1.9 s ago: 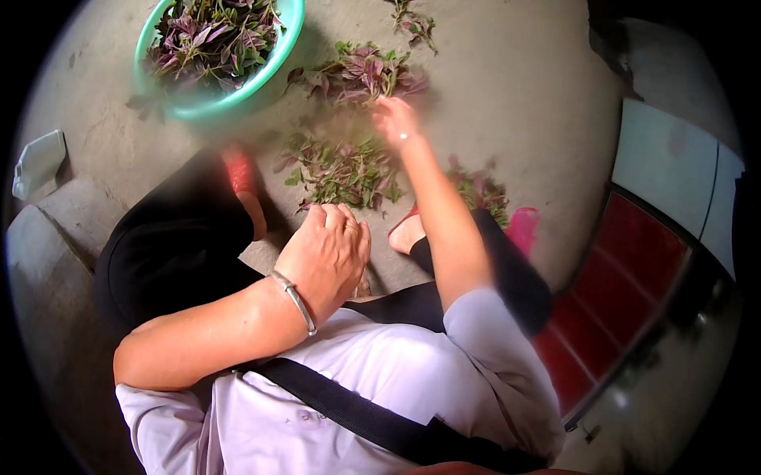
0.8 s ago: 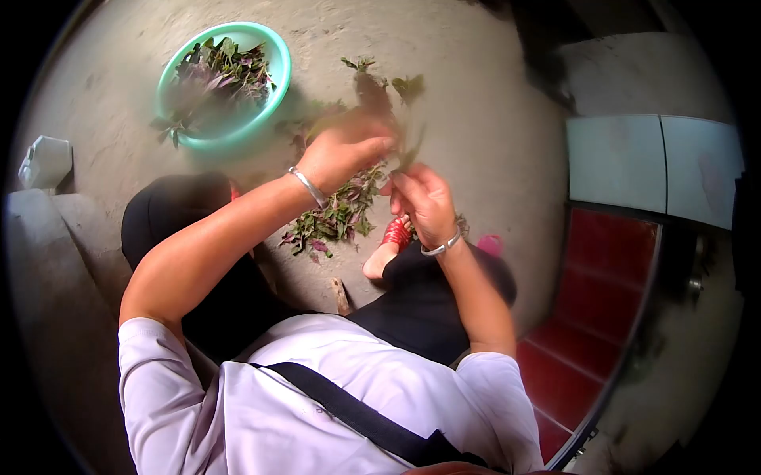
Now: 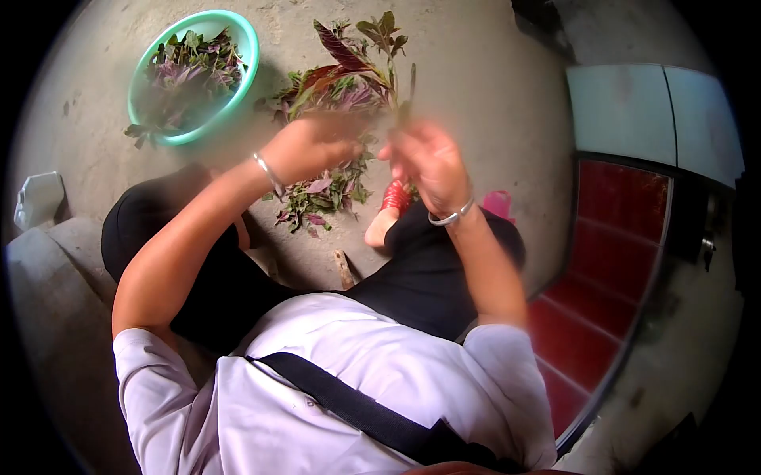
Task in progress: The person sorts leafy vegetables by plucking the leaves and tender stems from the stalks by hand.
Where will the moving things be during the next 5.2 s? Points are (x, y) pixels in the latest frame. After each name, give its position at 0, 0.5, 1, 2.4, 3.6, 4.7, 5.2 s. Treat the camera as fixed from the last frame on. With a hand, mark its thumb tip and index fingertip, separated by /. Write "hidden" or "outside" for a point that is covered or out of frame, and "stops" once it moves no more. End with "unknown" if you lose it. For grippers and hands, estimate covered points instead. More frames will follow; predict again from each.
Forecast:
purple-green amaranth stalk: (378, 81) (351, 78) (355, 81) (346, 174) (330, 133) (361, 140) (351, 160)
left hand: (356, 143)/(358, 137) (345, 94)/(357, 99) (353, 113)/(366, 110) (360, 144)/(365, 159) (332, 98)/(338, 110) (357, 123)/(371, 123) (356, 119)/(369, 132)
right hand: (398, 136)/(395, 137) (387, 129)/(382, 128) (370, 149)/(366, 139) (393, 129)/(387, 122) (379, 165)/(370, 155) (415, 137)/(400, 133) (414, 134)/(404, 124)

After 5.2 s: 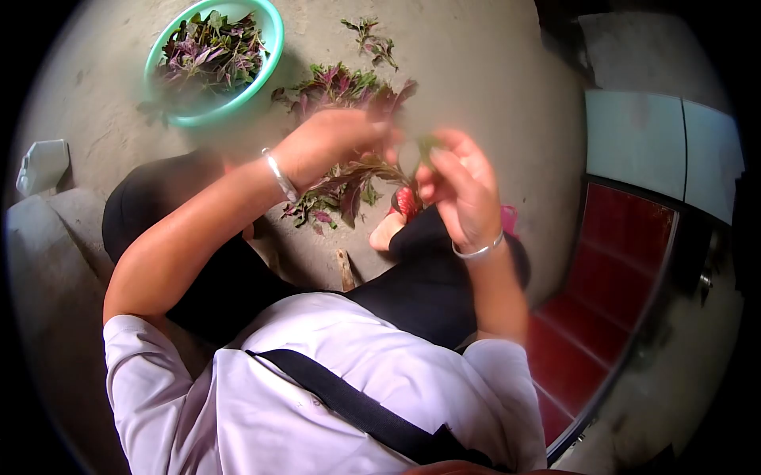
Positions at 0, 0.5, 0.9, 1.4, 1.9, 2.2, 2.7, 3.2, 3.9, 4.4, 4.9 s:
purple-green amaranth stalk: (375, 169) (368, 182) (368, 185) (365, 191) (368, 195) (364, 169) (351, 132) (364, 128) (374, 143) (371, 142) (367, 158)
left hand: (385, 127)/(395, 141) (383, 128)/(394, 146) (385, 125)/(400, 146) (389, 144)/(395, 165) (396, 164)/(390, 180) (383, 131)/(377, 153) (359, 87)/(369, 101) (325, 58)/(329, 44) (349, 110)/(361, 99) (313, 93)/(337, 80) (356, 146)/(371, 138)
right hand: (442, 151)/(432, 138) (456, 154)/(440, 129) (453, 143)/(444, 143) (450, 140)/(442, 144) (449, 132)/(441, 131) (446, 136)/(436, 146) (407, 161)/(395, 168) (423, 158)/(410, 169) (432, 154)/(421, 165) (433, 156)/(423, 167) (411, 164)/(404, 178)

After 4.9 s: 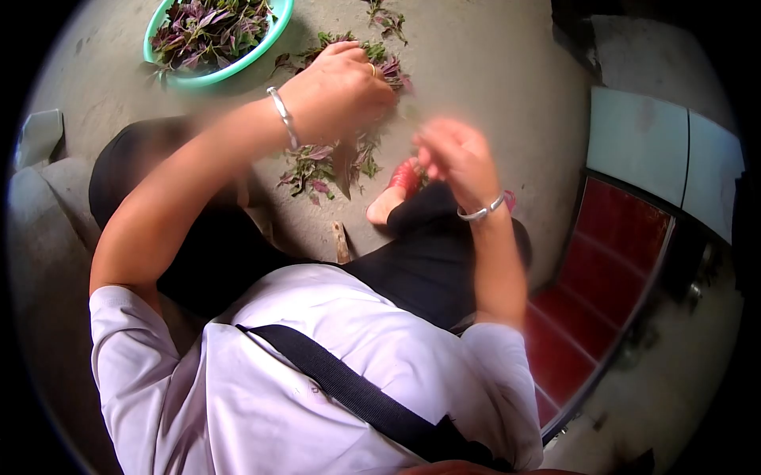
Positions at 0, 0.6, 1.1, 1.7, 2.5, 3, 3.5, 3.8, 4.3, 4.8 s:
purple-green amaranth stalk: (380, 119) (391, 118) (426, 87) (455, 170) hidden hidden hidden hidden hidden hidden
leafy amaranth stalk with broad green leaves: hidden hidden hidden hidden (341, 71) (355, 61) (417, 50) (433, 64) (406, 36) (422, 80)
left hand: (371, 105)/(387, 98) (391, 93)/(396, 105) (382, 76)/(384, 74) (314, 205)/(316, 192) (322, 160)/(331, 139) (322, 143)/(320, 131) (412, 110)/(402, 105) (413, 110)/(409, 114) (410, 89)/(406, 80) (402, 112)/(402, 97)
right hand: (426, 129)/(418, 143) (434, 123)/(422, 135) (446, 112)/(431, 113) (469, 178)/(475, 178) (331, 76)/(330, 85) (368, 67)/(366, 70) (435, 87)/(432, 89) (451, 101)/(453, 108) (422, 106)/(421, 95) (438, 94)/(449, 76)

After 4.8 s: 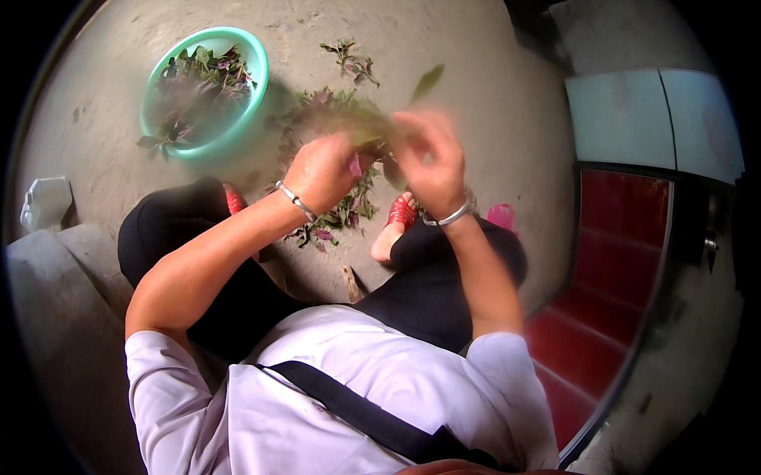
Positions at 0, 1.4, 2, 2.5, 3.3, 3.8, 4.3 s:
leafy amaranth stalk with broad green leaves: (380, 128) (412, 139) (438, 145) (377, 146) (481, 133) hidden hidden
left hand: (370, 160)/(368, 146) (369, 160)/(367, 155) (360, 145)/(376, 121) (365, 137)/(370, 122) (327, 126)/(332, 136) (316, 149)/(319, 143) (333, 219)/(336, 207)
right hand: (395, 137)/(400, 120) (440, 134)/(416, 129) (460, 120)/(437, 123) (390, 154)/(392, 139) (495, 136)/(492, 137) (491, 217)/(493, 221) (396, 138)/(394, 140)

